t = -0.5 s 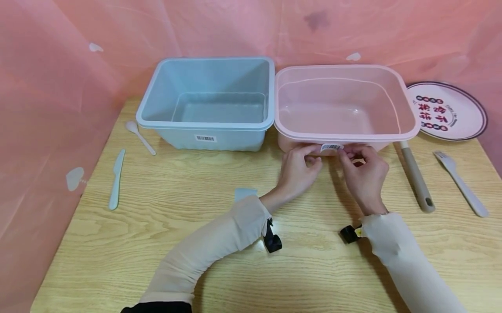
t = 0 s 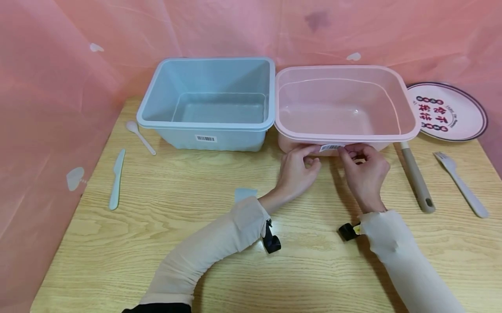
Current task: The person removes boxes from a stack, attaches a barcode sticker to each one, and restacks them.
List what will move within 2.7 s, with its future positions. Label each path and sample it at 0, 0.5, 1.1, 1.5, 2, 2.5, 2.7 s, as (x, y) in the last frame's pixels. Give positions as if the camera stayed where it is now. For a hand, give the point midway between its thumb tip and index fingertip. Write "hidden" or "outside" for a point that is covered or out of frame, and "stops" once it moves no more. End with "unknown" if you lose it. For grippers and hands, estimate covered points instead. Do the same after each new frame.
left hand: (327, 153) (326, 155) (337, 160) (337, 160) (336, 164) (288, 158) (244, 140)
right hand: (352, 148) (350, 152) (342, 155) (342, 154) (343, 160) (348, 158) (375, 140)

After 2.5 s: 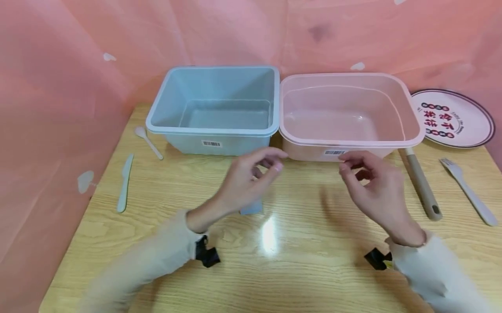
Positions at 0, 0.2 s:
left hand: (292, 162) (249, 144)
right hand: (351, 162) (378, 144)

